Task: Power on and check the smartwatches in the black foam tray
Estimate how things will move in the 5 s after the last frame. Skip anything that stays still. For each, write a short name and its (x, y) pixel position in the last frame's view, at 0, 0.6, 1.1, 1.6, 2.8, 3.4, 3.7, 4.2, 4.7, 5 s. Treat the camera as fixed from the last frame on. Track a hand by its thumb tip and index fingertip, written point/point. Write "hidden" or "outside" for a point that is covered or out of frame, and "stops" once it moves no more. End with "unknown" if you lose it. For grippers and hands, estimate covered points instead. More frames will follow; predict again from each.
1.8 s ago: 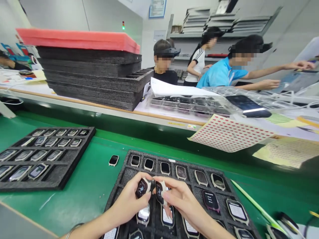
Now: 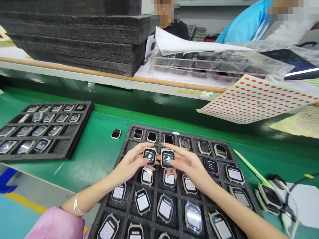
silver square smartwatch: (150, 156) (147, 154) (135, 151) (132, 150) (145, 154) (142, 156) (141, 156) (142, 153) (141, 153) (141, 155)
silver square smartwatch: (168, 158) (166, 159) (150, 152) (153, 153) stops
silver square smartwatch: (152, 137) (152, 137) (152, 137) (152, 135) (169, 149) (165, 152) stops
left hand: (149, 160)/(155, 145) (148, 159)/(153, 143) (141, 152)/(141, 141) (137, 147)/(138, 141) (156, 158)/(153, 145) (147, 160)/(152, 150) (148, 158)/(151, 149) (148, 156)/(151, 146) (146, 158)/(150, 148) (146, 158)/(150, 149)
right hand: (169, 160)/(162, 143) (164, 169)/(160, 143) (151, 159)/(148, 144) (150, 136)/(148, 134) (175, 151)/(162, 137) (169, 152)/(157, 140) (169, 153)/(157, 141) (169, 152)/(158, 140) (165, 151)/(156, 140) (167, 153)/(157, 141)

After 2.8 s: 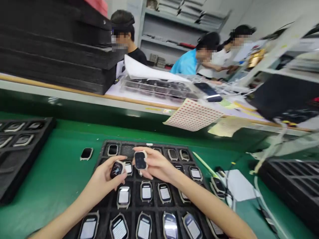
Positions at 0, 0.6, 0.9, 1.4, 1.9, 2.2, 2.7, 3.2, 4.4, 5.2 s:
silver square smartwatch: (117, 170) (114, 172) (114, 173) (115, 169) (113, 170) (113, 172) (115, 165) (115, 166) (112, 164) (113, 162)
silver square smartwatch: (141, 160) (137, 164) (137, 165) (138, 165) (135, 164) (136, 165) (134, 163) (137, 161) (128, 150) (128, 150)
silver square smartwatch: (142, 149) (142, 149) (142, 149) (142, 149) (142, 149) (142, 149) (142, 149) (142, 149) hidden (144, 156)
left hand: (128, 172)/(126, 158) (120, 176)/(125, 164) (120, 174)/(123, 163) (121, 172)/(123, 161) (119, 174)/(123, 162) (119, 174)/(123, 163) (121, 171)/(122, 153) (115, 174)/(121, 153) (117, 162)/(117, 154) (120, 161)/(118, 152)
right hand: (145, 161)/(133, 149) (139, 163)/(129, 153) (140, 164)/(129, 154) (139, 164)/(130, 153) (136, 163)/(128, 153) (137, 165)/(129, 154) (136, 160)/(128, 151) (136, 161)/(130, 148) (127, 155)/(124, 143) (137, 154)/(134, 147)

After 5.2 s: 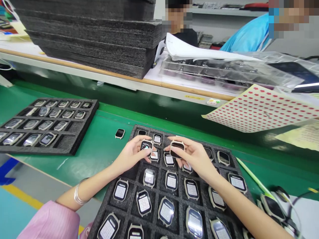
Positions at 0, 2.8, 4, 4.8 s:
silver square smartwatch: (147, 147) (154, 159) (157, 156) (153, 159)
silver square smartwatch: (177, 149) (188, 163) (180, 159) (181, 164)
left hand: (154, 148)/(151, 139) (162, 162)/(162, 151) (163, 163)/(163, 148) (158, 163)/(163, 152)
right hand: (171, 146)/(167, 138) (193, 165)/(179, 148) (183, 160)/(175, 144) (186, 165)/(174, 151)

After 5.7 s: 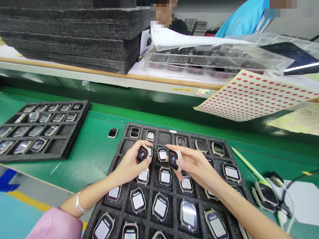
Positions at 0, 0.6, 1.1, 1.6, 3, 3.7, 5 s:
silver square smartwatch: (143, 154) (143, 155) (143, 152) (150, 154) (145, 156) stops

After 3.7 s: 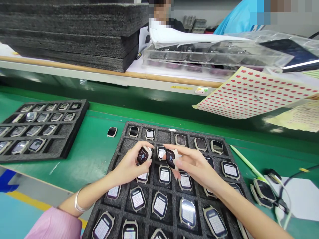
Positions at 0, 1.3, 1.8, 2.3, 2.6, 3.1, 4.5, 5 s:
silver square smartwatch: (144, 155) (144, 156) (146, 153) (156, 151) (155, 151) (154, 152) (149, 149) (162, 140)
silver square smartwatch: (171, 158) (174, 157) (174, 156) (178, 154) (178, 154) (174, 157) (166, 134) (166, 134)
silver square smartwatch: (180, 140) (180, 140) (180, 140) (180, 140) (180, 140) (180, 140) (185, 142) (189, 144)
left hand: (149, 160)/(153, 149) (150, 158)/(153, 148) (153, 159)/(154, 142) (156, 156)/(161, 141) (155, 155)/(160, 141) (154, 157)/(158, 144) (157, 153)/(154, 142) (173, 146)/(165, 132)
right hand: (174, 161)/(163, 145) (174, 158)/(165, 144) (179, 156)/(166, 140) (180, 154)/(170, 138) (179, 153)/(171, 137) (172, 170)/(168, 141) (185, 137)/(184, 139) unknown

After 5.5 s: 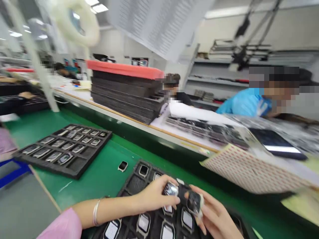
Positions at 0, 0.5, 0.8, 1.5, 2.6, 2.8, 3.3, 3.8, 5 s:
silver square smartwatch: (171, 191) (163, 199) (164, 201) (165, 201) (165, 195) (166, 194) (166, 196) (161, 197) hidden
silver square smartwatch: (195, 202) (188, 207) (188, 208) (187, 207) (184, 202) (185, 203) (186, 209) (183, 203) hidden
left hand: (180, 202)/(177, 186) (167, 206)/(173, 198) (168, 209)/(174, 200) (170, 210)/(175, 198) (172, 204)/(174, 190) (169, 198)/(173, 186) (167, 200)/(174, 189) (168, 206)/(171, 194) unknown
right hand: (197, 202)/(188, 188) (192, 211)/(180, 193) (191, 211)/(181, 194) (190, 212)/(181, 193) (189, 204)/(178, 189) (188, 203)/(179, 189) (186, 206)/(179, 190) (186, 207)/(180, 192) unknown

